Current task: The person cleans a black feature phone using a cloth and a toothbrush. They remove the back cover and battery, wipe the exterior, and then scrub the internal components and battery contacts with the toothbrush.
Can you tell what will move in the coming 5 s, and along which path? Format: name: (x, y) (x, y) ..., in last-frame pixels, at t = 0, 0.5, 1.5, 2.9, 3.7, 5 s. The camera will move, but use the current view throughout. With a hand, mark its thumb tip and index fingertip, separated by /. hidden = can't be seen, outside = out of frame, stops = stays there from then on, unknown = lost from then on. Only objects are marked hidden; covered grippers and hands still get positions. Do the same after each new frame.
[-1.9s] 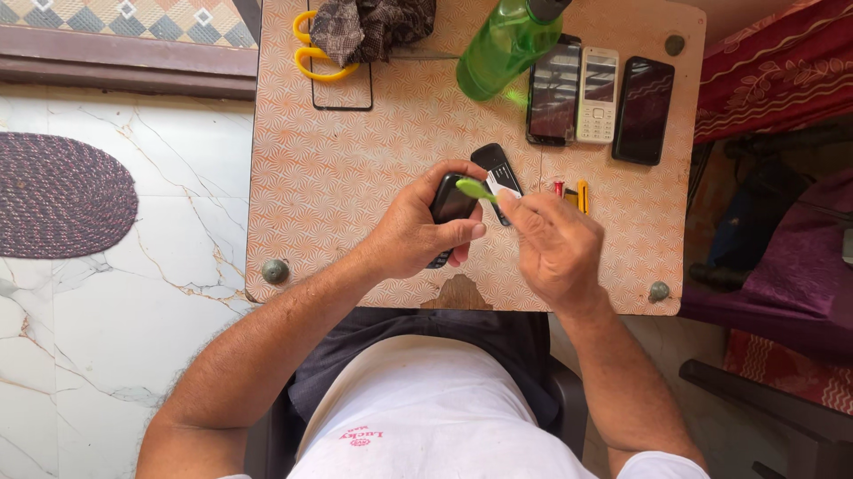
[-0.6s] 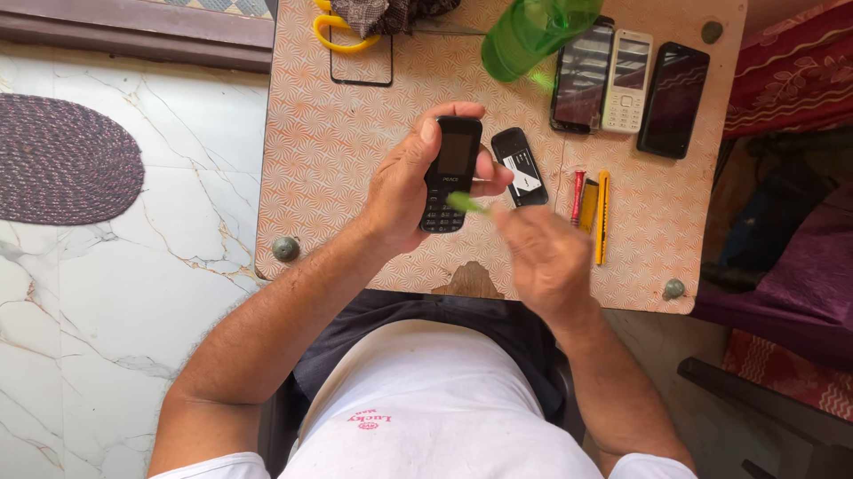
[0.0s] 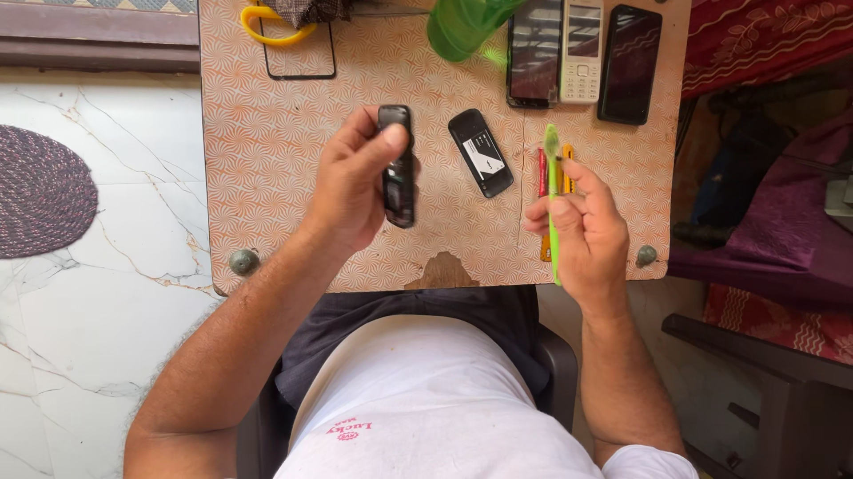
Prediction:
black feature phone: (396, 166) (397, 148) (385, 151) stops
green toothbrush: (553, 202) (508, 159) (507, 171) (498, 185) (513, 167) outside
black and white phone battery: (482, 156) (482, 156) (462, 185) (434, 177) (430, 165) outside
left hand: (391, 125)/(400, 118) (412, 146)/(394, 112) (469, 197)/(462, 172) (447, 184)/(453, 160) (441, 173)/(442, 155) outside
right hand: (556, 200)/(562, 167) (492, 179)/(495, 123) (494, 165)/(476, 156) (493, 184)/(496, 163) (507, 175)/(513, 154) (526, 13)/outside

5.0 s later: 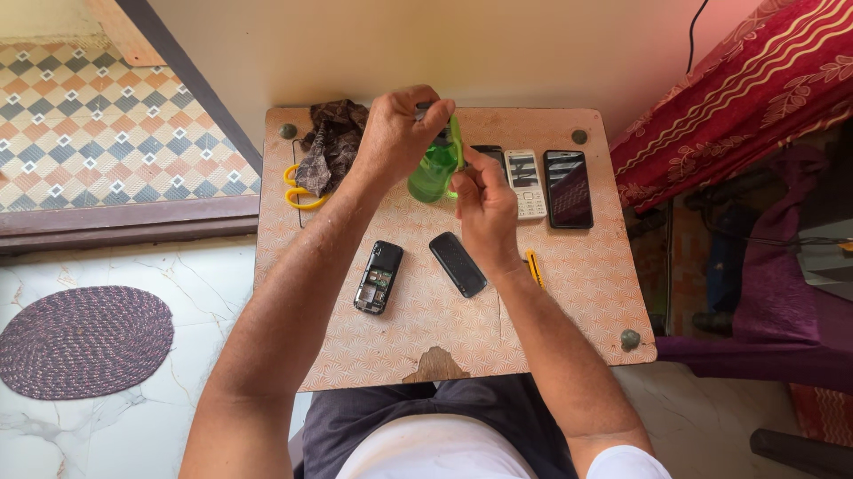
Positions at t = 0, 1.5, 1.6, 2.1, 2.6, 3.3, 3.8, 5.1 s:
green toothbrush: (458, 160) (484, 288) (481, 293) (451, 284) (457, 290) (463, 295) stops
black and white phone battery: (425, 113) (412, 291) (414, 291) (418, 295) stops
left hand: (449, 103)/(446, 110) (429, 298)/(436, 300) (427, 301)/(439, 301) (428, 302)/(439, 302) (429, 302)/(437, 302) (433, 305)/(437, 299) (432, 304)/(436, 298) (428, 299)/(431, 293)
right hand: (455, 173)/(458, 149) (475, 291)/(471, 273) (475, 297)/(474, 281) (446, 287)/(433, 281) (451, 296)/(443, 291) (456, 299)/(449, 294) stops

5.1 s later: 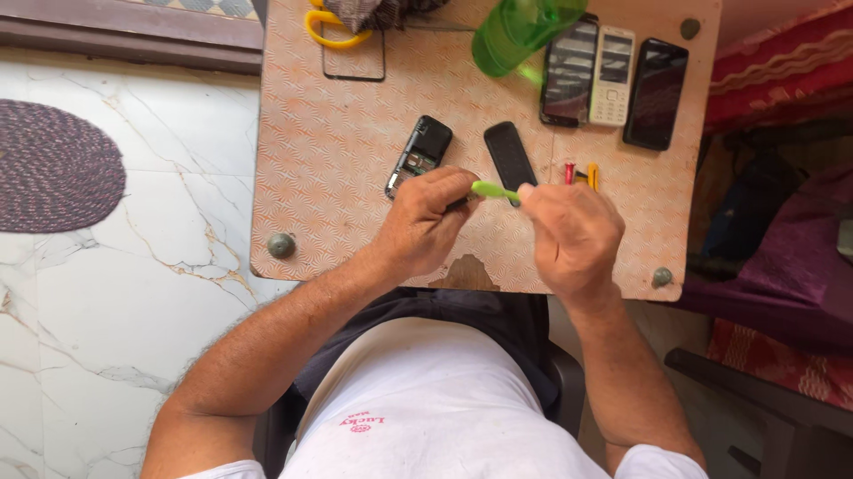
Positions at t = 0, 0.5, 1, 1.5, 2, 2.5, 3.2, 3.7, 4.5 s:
green toothbrush: (536, 202) (531, 217) (543, 210) (552, 208) (574, 237) (559, 203) (559, 178) (570, 158) (568, 171)
black and white phone battery: (458, 201) (465, 199) (458, 204) (465, 204) (467, 227) (479, 191) (478, 176) stops
left hand: (475, 201)/(480, 194) (477, 202)/(483, 197) (475, 206)/(487, 194) (480, 210)/(491, 200) (486, 233)/(496, 228) (500, 203)/(504, 193) (491, 184)/(498, 174) stops
right hand: (520, 205)/(512, 200) (525, 206)/(512, 203) (524, 208)/(518, 202) (539, 211)/(522, 200) (554, 234)/(530, 227) (547, 201)/(528, 196) (547, 180)/(533, 174) (549, 163)/(532, 156) (539, 177)/(524, 172)

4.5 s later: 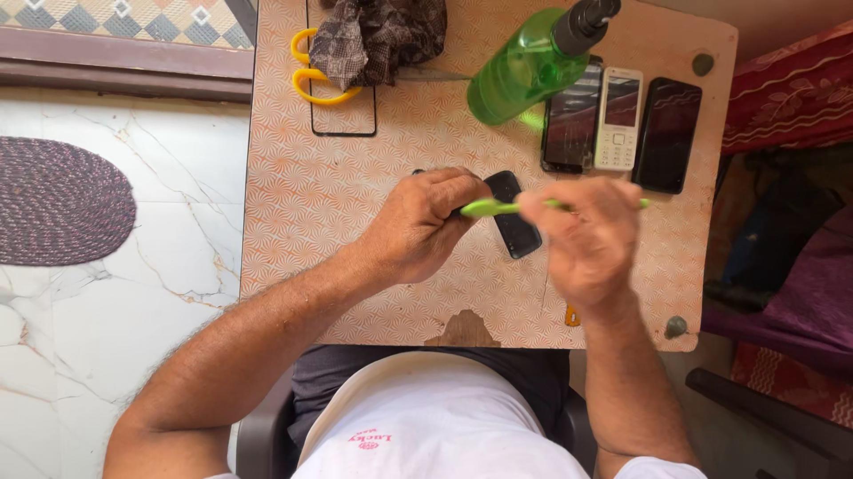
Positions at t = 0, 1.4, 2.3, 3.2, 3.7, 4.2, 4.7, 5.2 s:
green toothbrush: (554, 205) (541, 206) (533, 209) (550, 207) (545, 208) (543, 211) (555, 208) (566, 208)
right hand: (527, 209)/(509, 207) (530, 207)/(512, 206) (526, 211)/(510, 212) (546, 206)/(526, 208) (540, 206)/(518, 206) (543, 210)/(523, 206) (546, 208)/(528, 207) (541, 204)/(525, 203)

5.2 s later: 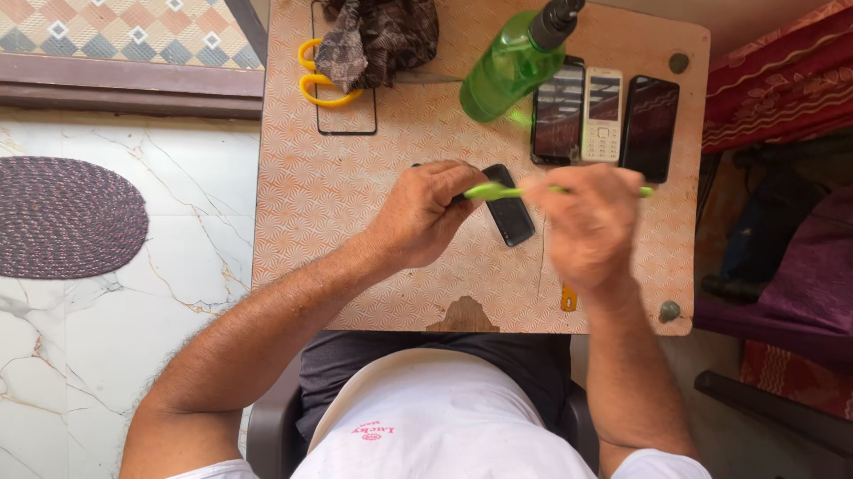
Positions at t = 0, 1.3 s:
green toothbrush: (557, 192) (531, 195)

